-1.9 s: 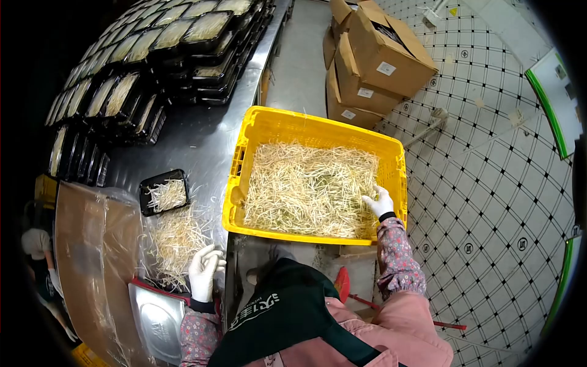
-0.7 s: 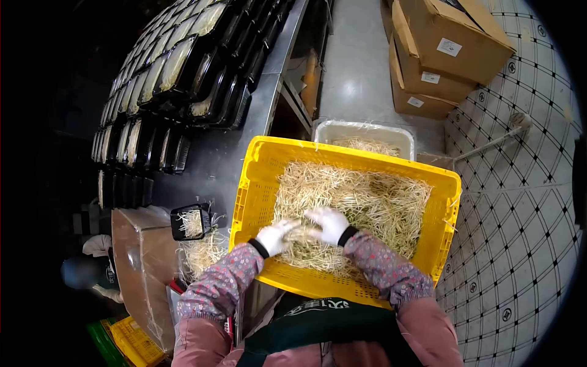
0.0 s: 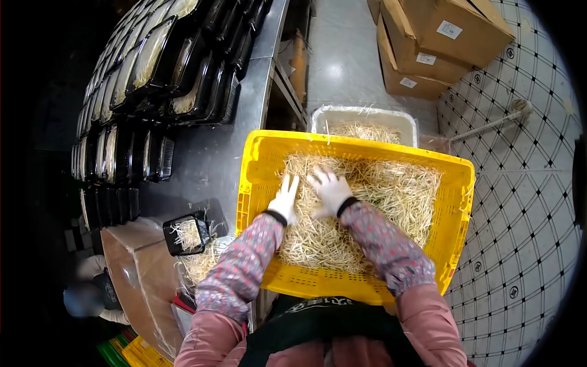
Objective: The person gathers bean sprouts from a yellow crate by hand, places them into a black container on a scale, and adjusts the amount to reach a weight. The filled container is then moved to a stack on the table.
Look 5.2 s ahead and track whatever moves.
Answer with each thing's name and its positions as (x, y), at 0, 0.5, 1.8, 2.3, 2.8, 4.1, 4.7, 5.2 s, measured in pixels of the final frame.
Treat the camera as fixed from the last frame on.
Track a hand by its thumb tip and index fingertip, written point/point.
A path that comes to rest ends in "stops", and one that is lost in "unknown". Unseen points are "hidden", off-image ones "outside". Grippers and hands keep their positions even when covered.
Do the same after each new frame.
left hand: (298, 215)/(297, 176) (290, 229)/(296, 209) (298, 187)/(293, 171) (287, 264)/(288, 247) (267, 268)/(268, 260) (294, 267)/(293, 229) (286, 261)/(287, 250) (292, 274)/(296, 235)
right hand: (314, 206)/(312, 176) (312, 218)/(309, 208) (306, 187)/(309, 174) (299, 198)/(304, 178) (287, 184)/(292, 165) (315, 264)/(303, 234) (351, 242)/(343, 226) (349, 239)/(361, 194)

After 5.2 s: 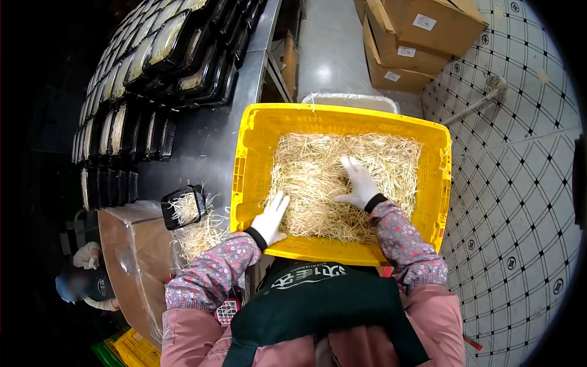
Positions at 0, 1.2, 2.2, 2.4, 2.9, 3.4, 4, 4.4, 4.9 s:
black plastic tray: (183, 207) (183, 207) (183, 207) (186, 204) (180, 207) (203, 263) (181, 322) (175, 333) (180, 320)
handful of bean sprouts: hidden (323, 193) (318, 194) (317, 191) (364, 176) (188, 273) (181, 325) (175, 333) (178, 317)
left hand: (284, 238)/(287, 197) (296, 215)/(315, 193) (160, 221)/(152, 224) (171, 214)/(169, 214) (170, 236)/(165, 227) (195, 282)/(185, 271) (185, 326)/(172, 325) (181, 339)/(163, 338) (184, 319)/(169, 312)
right hand: (337, 200)/(345, 157) (330, 200)/(334, 182) (322, 218)/(331, 169) (326, 209)/(329, 175) (360, 189)/(353, 167) (202, 264)/(178, 257) (194, 328)/(173, 324) (171, 317)/(147, 306) (174, 303)/(174, 299)

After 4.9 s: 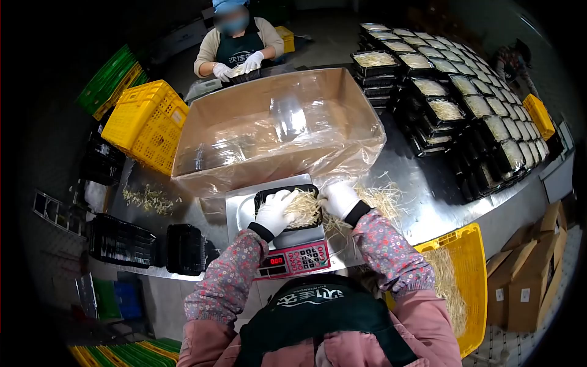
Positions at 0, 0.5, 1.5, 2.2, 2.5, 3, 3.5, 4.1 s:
handful of bean sprouts: (297, 208) (283, 210) (291, 205) (282, 210) (291, 206) (285, 207) (298, 206) (284, 210)
left hand: (297, 216)/(296, 193) (272, 212)/(259, 190) (264, 213)/(251, 194) (271, 204)/(263, 185) (280, 208)/(277, 193) (254, 217)/(247, 188) (299, 204)/(294, 183) (279, 211)/(272, 192)
right hand: (320, 202)/(321, 200) (291, 208)/(287, 193) (364, 206)/(369, 194) (284, 214)/(277, 191) (308, 203)/(304, 195) (367, 192)/(365, 188) (348, 195)/(347, 190) (279, 217)/(273, 190)

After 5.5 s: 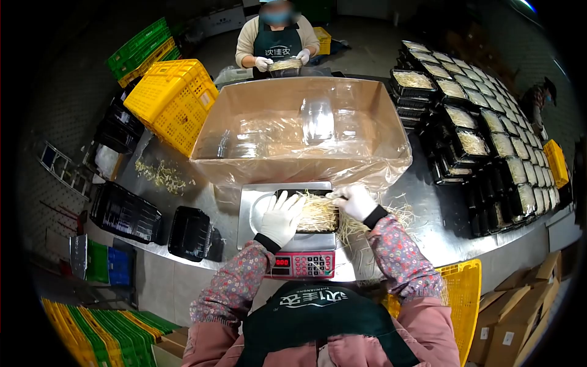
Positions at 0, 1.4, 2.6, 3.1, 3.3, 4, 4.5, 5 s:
black plastic tray: (307, 212) (307, 212) (307, 212) (307, 212) (307, 212) (304, 212) (313, 208) (390, 215)
clear plastic lid: hidden hidden (349, 123) (294, 215) (303, 214) (304, 211) (313, 206) (390, 213)
handful of bean sprouts: (312, 213) (306, 212) (306, 212) (306, 212) (306, 212) (305, 212) (313, 207) (391, 214)
left hand: (299, 216)/(302, 199) (296, 210)/(289, 190) (255, 201)/(254, 188) (254, 221)/(249, 201) (273, 226)/(273, 218) (279, 198)/(281, 196) (284, 226)/(281, 224) (330, 217)/(330, 204)
right hand: (334, 201)/(330, 196) (362, 136)/(373, 113) (387, 144)/(387, 131) (324, 211)/(317, 187) (332, 210)/(330, 201) (329, 189)/(329, 194) (341, 226)/(349, 226) (406, 205)/(409, 201)

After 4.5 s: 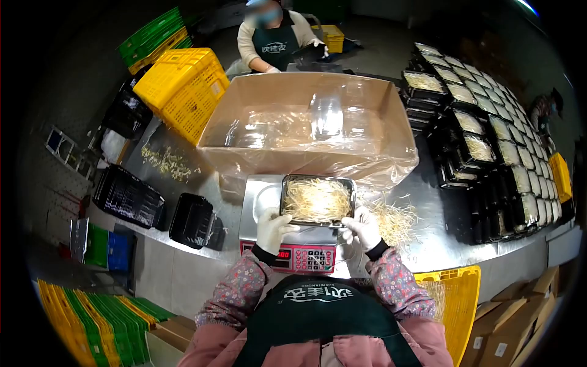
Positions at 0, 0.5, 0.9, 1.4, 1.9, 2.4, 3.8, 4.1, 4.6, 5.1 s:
black plastic tray: (317, 201) (393, 213) (489, 122) (473, 116) stops
clear plastic lid: (317, 199) (393, 212) (490, 119) (474, 113) stops
black plastic tray: (192, 220) (192, 220) (192, 220) (192, 220) (192, 220) (193, 220) (409, 216) stops
handful of bean sprouts: (317, 200) (394, 213) (490, 119) (475, 114) stops
left hand: (287, 218)/(284, 215) (334, 211)/(335, 198) (281, 203)/(281, 196) (265, 215)/(250, 200) (382, 237)/(386, 216) (196, 231)/(180, 223) (393, 226)/(403, 221) (431, 306)/(448, 296) (396, 312)/(405, 314) (437, 338)/(449, 330)
right hand: (344, 221)/(353, 222) (410, 204)/(414, 200) (498, 127)/(499, 132) (488, 121)/(483, 128) (435, 205)/(442, 203) (387, 190)/(395, 183) (386, 339)/(394, 330) outside (401, 354)/(416, 347) (439, 355)/(441, 357)

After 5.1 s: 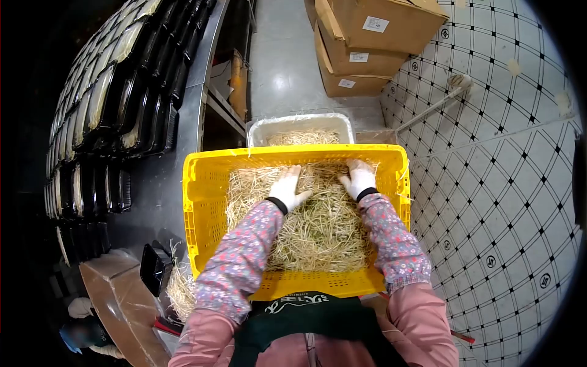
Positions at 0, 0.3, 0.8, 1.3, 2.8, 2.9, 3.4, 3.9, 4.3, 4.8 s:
left hand: (306, 190)/(297, 166) (310, 210)/(305, 186) (306, 218)/(307, 181) (280, 211)/(274, 192) (258, 254)/(261, 249) (256, 225)/(249, 206) (261, 217)/(256, 201) (249, 196)/(237, 186) (278, 278)/(263, 236) (271, 274)/(260, 228)
right hand: (340, 176)/(349, 164) (333, 177)/(347, 164) (327, 214)/(336, 186) (311, 207)/(302, 183) (292, 236)/(294, 234) (283, 212)/(282, 199) (276, 212)/(275, 197) (265, 191)/(267, 172) (301, 257)/(285, 235) (304, 258)/(277, 231)

